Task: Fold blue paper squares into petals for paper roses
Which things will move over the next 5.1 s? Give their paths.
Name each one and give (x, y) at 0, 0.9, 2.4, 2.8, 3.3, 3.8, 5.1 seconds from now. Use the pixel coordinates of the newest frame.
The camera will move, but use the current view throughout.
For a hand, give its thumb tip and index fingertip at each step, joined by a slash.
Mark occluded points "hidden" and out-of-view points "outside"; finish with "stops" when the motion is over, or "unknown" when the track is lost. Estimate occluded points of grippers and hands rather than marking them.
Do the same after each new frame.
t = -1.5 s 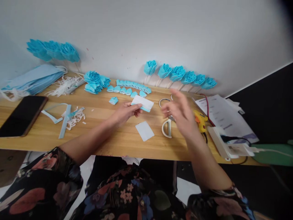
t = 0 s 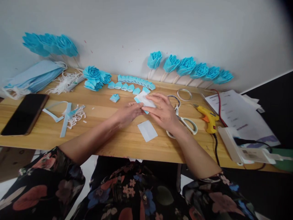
blue and white paper square: (145, 101) (144, 102) (149, 108) (150, 113) (147, 112) (146, 113) (145, 112)
left hand: (146, 102)/(147, 106) (147, 105)/(149, 112) (148, 108)/(146, 113) (151, 110)/(145, 118) (149, 106)/(145, 113) (150, 106)/(145, 112) (148, 106)/(146, 110)
right hand: (150, 110)/(141, 109) (150, 107)/(151, 106) (149, 107)/(147, 102) (151, 106)/(150, 105) (150, 108)/(148, 108) (150, 110)/(146, 110) (149, 107)/(149, 110)

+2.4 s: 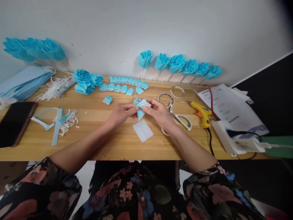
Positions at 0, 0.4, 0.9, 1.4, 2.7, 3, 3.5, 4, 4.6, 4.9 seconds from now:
right hand: (142, 107)/(141, 102) (143, 106)/(143, 104) (143, 108)/(142, 108) (143, 110)/(140, 110) (142, 107)/(143, 110) (141, 108)/(141, 112) (139, 111)/(142, 113) (144, 106)/(145, 110) stops

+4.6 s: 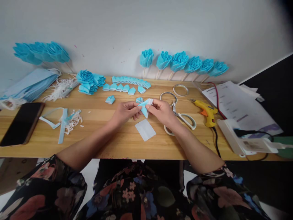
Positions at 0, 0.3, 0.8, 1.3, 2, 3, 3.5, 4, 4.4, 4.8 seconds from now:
right hand: (146, 106)/(148, 110) (145, 106)/(149, 111) (145, 106)/(150, 111) (144, 105)/(148, 111) (145, 107)/(151, 112) (170, 91)/(167, 95) (180, 108)/(177, 104) (177, 105)/(175, 106) (179, 106)/(176, 106) (180, 105)/(177, 105)

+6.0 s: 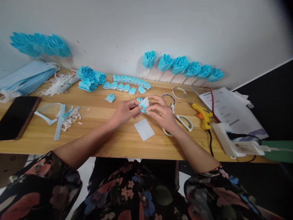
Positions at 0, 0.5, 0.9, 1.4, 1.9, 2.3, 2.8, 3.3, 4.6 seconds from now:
blue and white paper square: (144, 105) (144, 105) (145, 106) (144, 110) (145, 115) (145, 114) (146, 114) (144, 111) (144, 111)
left hand: (145, 108)/(141, 109) (145, 109)/(141, 110) (146, 110)/(142, 111) (147, 113)/(141, 115) (148, 117)/(141, 118) (150, 116)/(143, 117) (150, 115)/(143, 117) (148, 112)/(142, 114) (146, 113)/(142, 114)
right hand: (147, 112)/(145, 112) (146, 110)/(149, 100) (147, 110)/(145, 97) (146, 111)/(143, 105) (146, 111)/(146, 111) (149, 112)/(144, 113) (152, 111)/(144, 113) (153, 107)/(145, 103) (152, 106)/(146, 109)

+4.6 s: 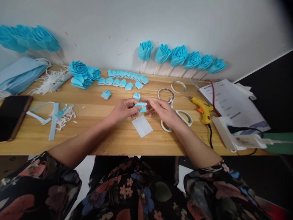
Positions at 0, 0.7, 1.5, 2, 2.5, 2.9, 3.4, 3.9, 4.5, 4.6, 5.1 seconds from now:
right hand: (149, 101)/(144, 105) (144, 106)/(146, 112) (144, 107)/(147, 110) (144, 106)/(147, 109) (176, 96)/(172, 93) (175, 104)/(172, 104) (175, 103)/(172, 103) (176, 101)/(172, 100) (173, 103)/(172, 104) stops

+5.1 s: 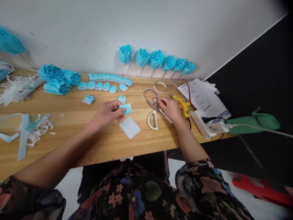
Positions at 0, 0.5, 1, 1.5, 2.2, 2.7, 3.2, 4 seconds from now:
blue and white paper square: (126, 109) (128, 111) (134, 117) (150, 128) (152, 128) (152, 128) (148, 120) (124, 110)
small white tape strip: hidden hidden (155, 99) (155, 101) (154, 101) (158, 99) (160, 96) (127, 106)
left hand: (129, 110)/(124, 113) (131, 112)/(126, 115) (135, 118)/(131, 119) (147, 128)/(148, 129) (149, 129)/(151, 130) (149, 128)/(151, 129) (146, 120)/(145, 122) (125, 110)/(124, 112)
right hand: (159, 101)/(156, 103) (157, 101)/(155, 103) (157, 101)/(155, 103) (159, 101)/(156, 104) (158, 102)/(156, 104) (161, 99)/(161, 101) (162, 96)/(162, 98) (131, 108)/(127, 110)

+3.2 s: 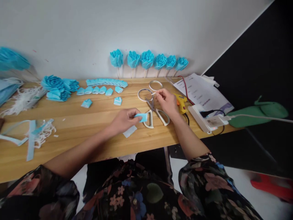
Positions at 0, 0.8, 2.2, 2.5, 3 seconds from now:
blue and white paper square: (142, 117) (118, 109) (117, 109) (117, 109) (120, 112)
small white tape strip: (154, 94) (121, 106) (118, 107) (118, 108) hidden
left hand: (141, 118)/(139, 120) (119, 110)/(118, 112) (119, 109)/(116, 111) (118, 109)/(116, 112) (121, 112)/(120, 115)
right hand: (157, 94)/(156, 96) (125, 107)/(121, 109) (123, 111)/(118, 113) (124, 108)/(117, 105) (122, 111)/(116, 104)

